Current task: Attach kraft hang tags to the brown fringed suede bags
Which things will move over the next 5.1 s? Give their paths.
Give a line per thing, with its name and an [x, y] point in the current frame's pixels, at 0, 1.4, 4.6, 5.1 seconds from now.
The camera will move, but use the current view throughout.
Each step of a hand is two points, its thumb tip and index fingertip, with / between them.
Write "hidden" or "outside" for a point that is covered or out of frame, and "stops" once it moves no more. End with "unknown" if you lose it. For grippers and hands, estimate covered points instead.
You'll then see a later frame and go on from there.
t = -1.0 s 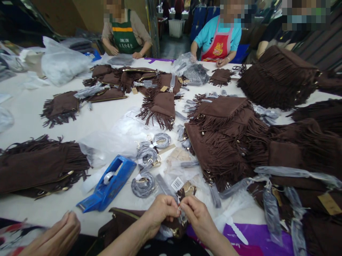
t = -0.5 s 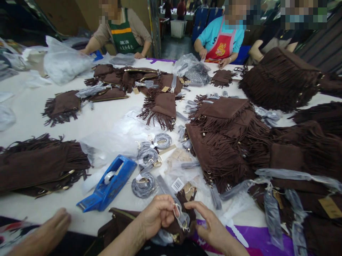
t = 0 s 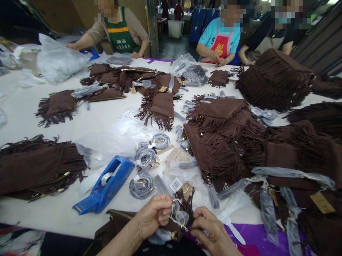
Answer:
brown fringed suede bag: [124, 226] [181, 90] stops
brown fringed suede bag: hidden hidden [165, 183] [139, 202]
left hand: [173, 204]/[167, 206] [172, 230]/[176, 226] [159, 169]/[162, 165] [132, 166]/[134, 164]
right hand: [194, 231]/[193, 237] [178, 214]/[180, 222] unknown

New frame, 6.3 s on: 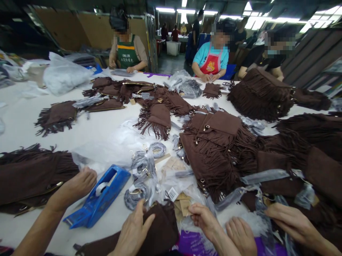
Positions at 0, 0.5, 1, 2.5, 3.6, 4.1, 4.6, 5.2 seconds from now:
brown fringed suede bag: [150, 233] [152, 202] [152, 202] [152, 202] [152, 202] [140, 238] [143, 240] [144, 240]
kraft hang tag: [185, 207] [183, 206] [180, 205] hidden hidden [169, 217] stops
left hand: [148, 214]/[146, 201] [181, 199]/[182, 195] [168, 190]/[169, 197] [163, 214]/[162, 218] [152, 203]/[155, 202] [154, 208]/[155, 202] [155, 203]/[155, 208] [156, 204]/[159, 203]

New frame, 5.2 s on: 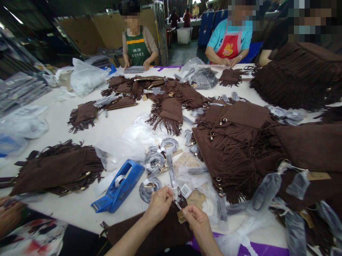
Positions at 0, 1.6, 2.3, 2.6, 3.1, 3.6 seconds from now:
kraft hang tag: [182, 216] hidden [181, 216] [182, 215] [181, 215] [172, 218]
left hand: [168, 199]/[172, 198] [171, 204]/[172, 196] [164, 191]/[163, 185] [167, 197]/[168, 187] [171, 196]/[170, 198] [163, 190]/[161, 192]
right hand: [183, 208]/[184, 217] [177, 205]/[179, 215] [173, 197]/[169, 200] [174, 195]/[171, 199] [178, 197]/[174, 197] [186, 218]/[178, 203]

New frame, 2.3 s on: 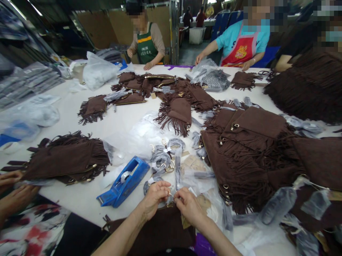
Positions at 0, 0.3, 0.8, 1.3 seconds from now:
kraft hang tag: [186, 221] [187, 220] [186, 220] [178, 222]
left hand: [170, 193]/[169, 186] [173, 200]/[174, 189] [176, 199]/[176, 200] [169, 192]/[167, 194]
right hand: [178, 200]/[173, 203] [179, 198]/[176, 201] [184, 201]/[180, 200] [190, 222]/[183, 207]

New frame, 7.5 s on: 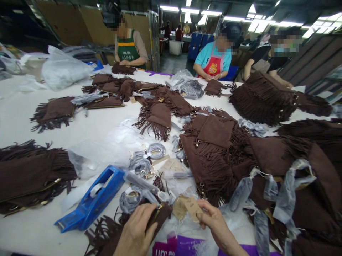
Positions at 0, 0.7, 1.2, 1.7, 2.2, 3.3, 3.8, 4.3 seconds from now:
brown fringed suede bag: [142, 231] [137, 232] [137, 232] [136, 232] [136, 229] [137, 227] stops
kraft hang tag: [193, 208] [203, 202] [195, 216] [186, 230] [182, 228] hidden hidden hidden
left hand: [153, 224]/[158, 207] [189, 231]/[184, 232] [179, 240]/[182, 252] [170, 206]/[170, 202] [175, 209]/[171, 206] [176, 215]/[175, 217] [174, 212]/[172, 211] [173, 213]/[172, 209]
right hand: [197, 213]/[193, 214] [203, 206]/[203, 205] [182, 232]/[173, 228] [184, 218]/[182, 226] [182, 205]/[178, 211] [182, 203]/[179, 208] [181, 207]/[180, 210] [179, 212]/[177, 217]

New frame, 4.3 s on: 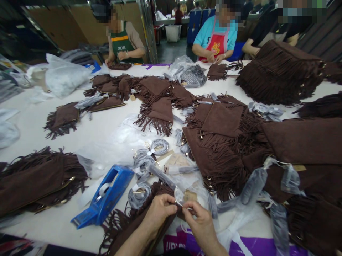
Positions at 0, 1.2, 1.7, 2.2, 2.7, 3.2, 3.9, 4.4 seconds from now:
brown fringed suede bag: [142, 224] [138, 227] [138, 229] [137, 233] [140, 231] [141, 231] [148, 232] [150, 230]
kraft hang tag: hidden hidden hidden hidden hidden hidden [188, 202] [192, 220]
left hand: [178, 209]/[177, 205] [175, 204]/[176, 206] [171, 200]/[171, 207] [161, 191]/[165, 194] [175, 202]/[176, 196] [176, 201]/[177, 202] [180, 192]/[176, 197] [178, 193]/[172, 201]
right hand: [184, 208]/[183, 212] [182, 206]/[180, 210] [183, 206]/[181, 209] [176, 202]/[172, 206] [179, 198]/[175, 203] [183, 196]/[179, 200] [189, 200]/[186, 202] [187, 221]/[186, 221]

